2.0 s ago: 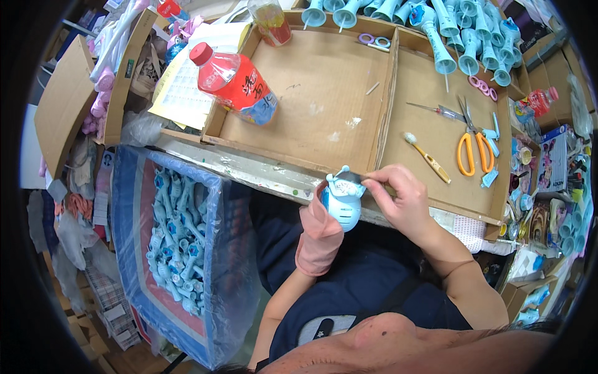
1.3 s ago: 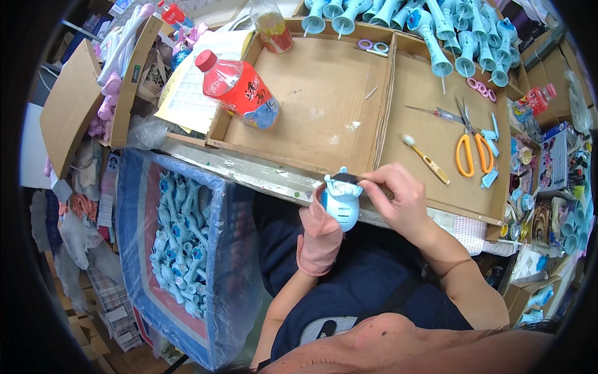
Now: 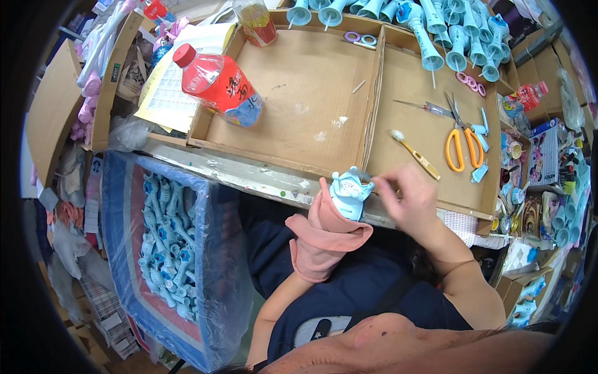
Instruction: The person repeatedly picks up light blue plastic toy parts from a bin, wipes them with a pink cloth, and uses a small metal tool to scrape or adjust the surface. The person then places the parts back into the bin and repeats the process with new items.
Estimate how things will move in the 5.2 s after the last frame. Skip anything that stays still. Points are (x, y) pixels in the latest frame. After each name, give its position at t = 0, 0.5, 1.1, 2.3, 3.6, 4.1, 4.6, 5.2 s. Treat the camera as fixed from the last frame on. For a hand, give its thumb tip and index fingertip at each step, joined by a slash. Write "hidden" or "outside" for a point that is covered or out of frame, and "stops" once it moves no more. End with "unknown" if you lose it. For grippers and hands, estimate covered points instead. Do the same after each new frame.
light blue toy wand: (348, 198) (349, 199) (348, 199) (249, 213) (295, 233) (287, 230) (289, 226) (296, 182)
pink cloth: (323, 238) (323, 239) (323, 239) (242, 260) (237, 274) (242, 270) (247, 263) (245, 239)
small metal scraper knife: (376, 180) (378, 188) (369, 184) (390, 202) stops
left hand: (359, 223)/(336, 192) (358, 227)/(321, 193) (354, 227)/(320, 193) (252, 229)/(226, 208) (243, 247)/(259, 223) (222, 243)/(247, 210) (229, 232)/(249, 203) (214, 217)/(241, 192)
right hand: (374, 186)/(382, 184) (372, 187)/(381, 185) (372, 187)/(382, 186) (312, 263)/(308, 229) (315, 231)/(304, 216) (305, 236)/(295, 214) (305, 236)/(294, 215) (352, 232)/(346, 209)

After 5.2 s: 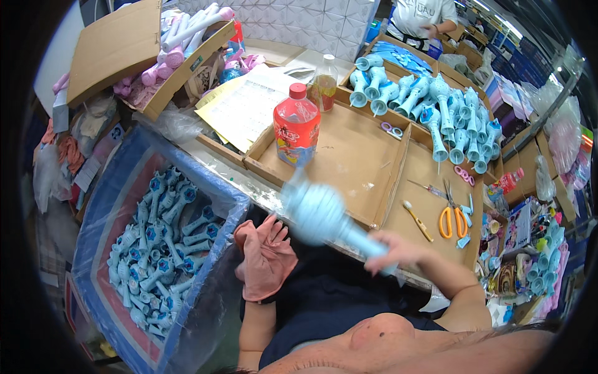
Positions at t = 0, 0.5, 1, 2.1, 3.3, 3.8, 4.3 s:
light blue toy wand: (329, 221) (400, 77) hidden hidden hidden hidden hidden
light blue toy wand: hidden hidden hidden (183, 238) (215, 260) (230, 278) (253, 277)
pink cloth: (265, 259) (217, 325) (135, 297) (147, 305) (212, 306) (207, 296) (209, 292)
left hand: (246, 229)/(274, 218) (192, 307)/(220, 296) (135, 277)/(127, 274) (149, 296)/(138, 283) (222, 262)/(196, 256) (182, 270)/(198, 240) (219, 268)/(229, 244)
right hand: (368, 266)/(362, 251) (395, 81)/(399, 86) (250, 368)/(228, 360) (198, 260)/(201, 253) (253, 285)/(257, 270) (260, 316)/(261, 305) (294, 295)/(295, 280)

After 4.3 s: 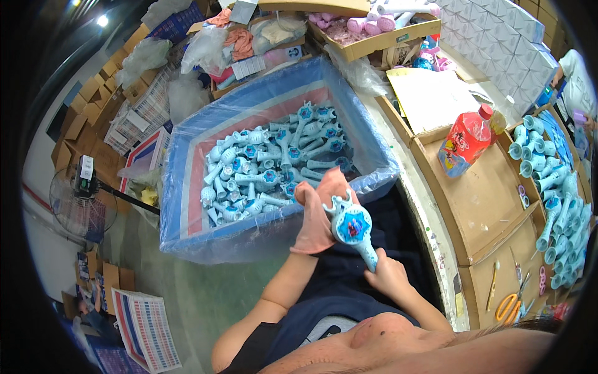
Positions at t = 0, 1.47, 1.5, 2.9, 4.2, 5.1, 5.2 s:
light blue toy wand: (355, 231) (375, 245) (377, 246) (352, 230) (401, 216) (379, 253) (380, 257)
pink cloth: (316, 215) (336, 235) (337, 236) (314, 214) (361, 251) (336, 255) (338, 256)
left hand: (344, 203)/(363, 191) (377, 226)/(381, 213) (380, 229)/(386, 216) (347, 192)/(344, 189) (396, 248)/(392, 244) (348, 218)/(388, 223) (360, 223)/(386, 223)
right hand: (366, 270)/(376, 260) (377, 258)/(384, 250) (376, 254)/(383, 247) (369, 269)/(372, 267) (416, 190)/(422, 178) (373, 273)/(386, 220) (373, 281)/(388, 226)

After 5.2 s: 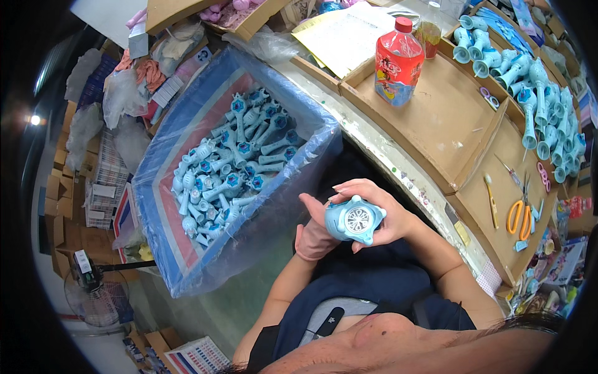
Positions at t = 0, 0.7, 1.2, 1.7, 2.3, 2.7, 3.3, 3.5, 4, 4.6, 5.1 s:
light blue toy wand: (352, 221) (328, 188) (332, 183) (330, 187) (349, 193) (339, 180) (449, 127) (501, 54) hidden hidden hidden
pink cloth: (315, 234) (323, 233) (325, 226) (318, 228) (327, 235) (326, 228) (335, 207) (330, 220) (233, 236) (189, 213) (192, 213)
left hand: (323, 191)/(346, 183) (340, 196)/(352, 184) (326, 193)/(347, 176) (329, 199)/(348, 185) (333, 203)/(364, 203) (330, 191)/(342, 180) (344, 194)/(339, 193) (349, 207)/(343, 211) (231, 218)/(224, 215) (199, 195)/(192, 200) (205, 206)/(198, 209)
right hand: (352, 250)/(339, 190) (363, 188)/(368, 169) (372, 235)/(348, 236) (356, 232)/(347, 212) (371, 174)/(362, 148) (350, 234)/(360, 199) (464, 204)/(451, 178) (506, 79)/(501, 82) (497, 63)/(499, 57) (263, 165)/(256, 163) (234, 140)/(236, 142)

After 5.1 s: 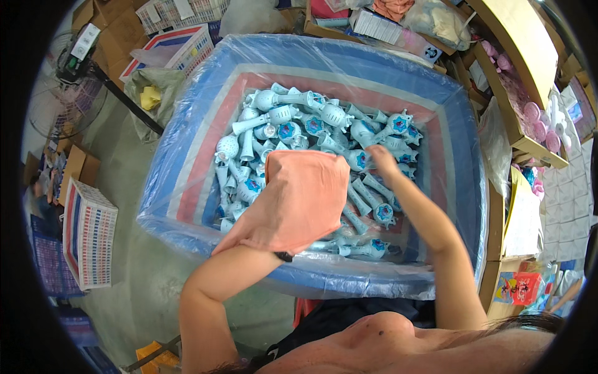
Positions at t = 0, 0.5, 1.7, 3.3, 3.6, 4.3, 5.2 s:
light blue toy wand: (366, 138) (416, 278) (415, 333) (407, 332) (409, 329) (418, 342) (432, 312)
pink cloth: (294, 201) (378, 312) (413, 330) (407, 315) (408, 314) (413, 363) (404, 346)
left hand: (322, 215)/(314, 213) (451, 291)/(443, 279) (443, 295)/(455, 316) (435, 310)/(430, 313) (435, 289)/(438, 295) (445, 344)/(451, 344) (430, 344)/(437, 326)
right hand: (369, 148)/(365, 148) (381, 315)/(396, 300) (375, 366)/(376, 354) (385, 358)/(395, 352) (384, 350)/(396, 343) (405, 326)/(415, 325) (402, 349)/(394, 340)

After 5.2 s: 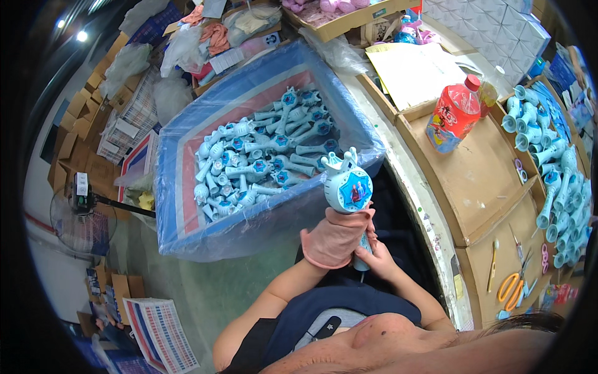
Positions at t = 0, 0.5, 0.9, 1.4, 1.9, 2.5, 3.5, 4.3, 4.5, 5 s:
light blue toy wand: (350, 198) (406, 214) (390, 219) (383, 227) (374, 231) (376, 230) (422, 255) stops
pink cloth: (335, 238) (353, 259) (355, 249) (343, 246) (330, 240) (331, 238) (383, 260) (380, 262) (386, 262) (380, 262)
small metal scraper knife: (458, 283) (458, 283) (458, 283) (458, 283) (458, 283) (458, 283) (471, 280) (470, 263) (469, 262) (476, 262)
left hand: (359, 225)/(370, 208) (396, 263)/(389, 246) (393, 249)/(390, 247) (382, 244)/(387, 241) (374, 263)/(383, 216) (377, 252)/(377, 211) (420, 276)/(433, 256) (417, 276)/(430, 258) (426, 269)/(435, 254) (417, 274)/(434, 255)
right hand: (359, 249)/(352, 246) (418, 189)/(429, 167) (415, 181)/(421, 164) (420, 213)/(396, 169) (399, 253)/(394, 203) (416, 229)/(398, 204) (460, 289)/(464, 285) (461, 270)/(466, 270) stops

